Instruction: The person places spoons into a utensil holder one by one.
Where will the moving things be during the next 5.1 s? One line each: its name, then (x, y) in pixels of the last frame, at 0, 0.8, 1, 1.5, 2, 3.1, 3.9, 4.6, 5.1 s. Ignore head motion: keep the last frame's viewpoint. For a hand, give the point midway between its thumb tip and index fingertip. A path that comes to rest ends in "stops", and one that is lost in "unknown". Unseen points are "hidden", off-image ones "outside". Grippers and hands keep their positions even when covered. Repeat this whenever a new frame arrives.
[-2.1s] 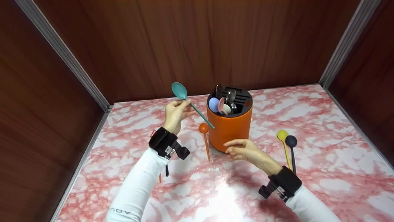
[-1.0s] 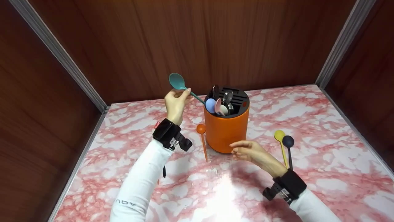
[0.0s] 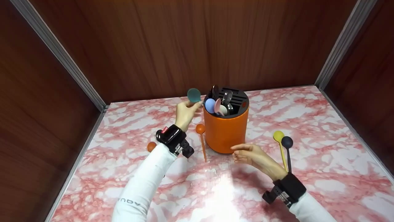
bright orange plastic spoon: (203, 142) (203, 142) (203, 142) (203, 142) (203, 142) (203, 142) (202, 143) (201, 147) (207, 152)
left hand: (205, 100) (201, 117) (200, 122) (201, 129) (201, 136) (206, 135) (204, 138) (205, 138) (211, 143)
right hand: (236, 149) (237, 150) (237, 150) (237, 152) (238, 153) (238, 153) (237, 154) (231, 156) (221, 158)

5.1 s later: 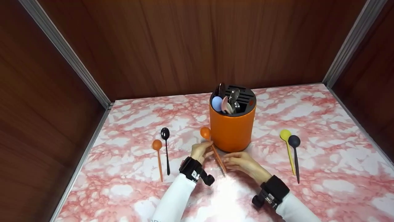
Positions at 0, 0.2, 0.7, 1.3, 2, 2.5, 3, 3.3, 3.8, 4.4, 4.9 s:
bright orange plastic spoon: (214, 150) (216, 150) (218, 152) (219, 151) (218, 149) (218, 146) (218, 144) (218, 142) (211, 136) (195, 110) (191, 94)
left hand: (216, 141) (217, 142) (219, 144) (221, 144) (219, 140) (218, 137) (218, 134) (217, 132) (207, 125) (193, 101) (187, 84)
right hand: (227, 157) (225, 158) (226, 160) (228, 160) (229, 159) (229, 157) (230, 156) (230, 155) (233, 157) (239, 160) (242, 161)

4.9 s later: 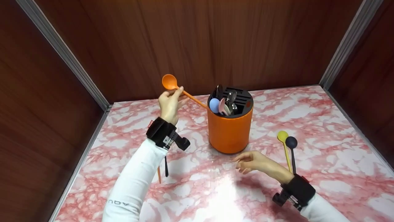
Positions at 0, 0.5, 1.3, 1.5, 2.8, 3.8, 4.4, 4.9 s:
bright orange plastic spoon: (189, 96) (194, 93) (201, 98) (203, 98) (206, 101) stops
dull orange plastic spoon: (159, 175) (159, 175) (159, 175) (159, 175) (159, 175) (159, 175) (159, 175) (160, 166)
left hand: (185, 86) (190, 82) (200, 89) (203, 92) (188, 116) (165, 139) (159, 147) unknown
right hand: (239, 162) (240, 162) (241, 164) (240, 164) (240, 166) (241, 168) (242, 168) (244, 169)

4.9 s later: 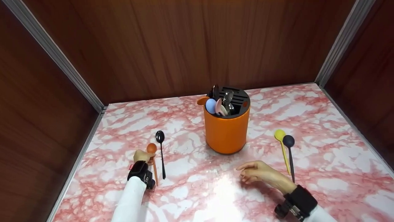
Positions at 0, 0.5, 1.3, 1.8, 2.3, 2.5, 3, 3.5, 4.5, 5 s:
dull orange plastic spoon: (155, 174) (155, 166) (157, 166) (173, 165) (191, 165) (196, 165) (209, 166) (215, 166) (219, 161) (219, 156)
right hand: (242, 169) (242, 170) (240, 170) (239, 170) (234, 171) (232, 171) (228, 173) (226, 175) (229, 170) (230, 165)

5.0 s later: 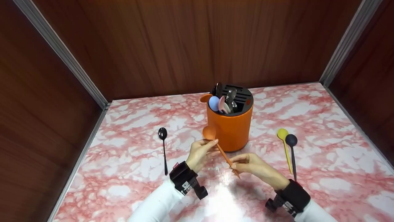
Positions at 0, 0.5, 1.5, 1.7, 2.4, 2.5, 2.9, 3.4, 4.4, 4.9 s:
dull orange plastic spoon: (222, 151) (221, 145) (214, 124) (208, 112) (195, 88) (195, 88) (199, 88) (204, 90) (219, 96) (219, 96)
left hand: (220, 139) (220, 134) (213, 112) (207, 101) (196, 80) (196, 78) (198, 77) (204, 79) (198, 96) (183, 115)
right hand: (232, 162) (232, 157) (234, 149) (235, 150) (239, 153) (239, 153) (242, 154) (243, 154) stops

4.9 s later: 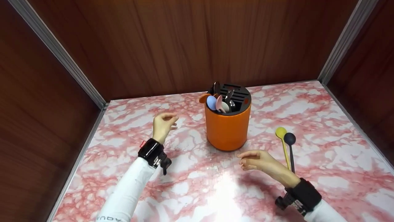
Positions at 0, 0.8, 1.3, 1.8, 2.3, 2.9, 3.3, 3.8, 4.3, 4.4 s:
glossy black metal spoon: (164, 172) (164, 172) (164, 172) (163, 149) (162, 149) (175, 149) (182, 150) (197, 154) (206, 157) (206, 157)
left hand: (181, 114) (168, 130) (166, 137) (167, 143) (168, 144) (183, 143) (193, 144) (205, 146) (210, 149) (211, 149)
right hand: (243, 156) (245, 158) (242, 161) (238, 163) (234, 164) (221, 160) (215, 160) (210, 164) (214, 166) (215, 166)

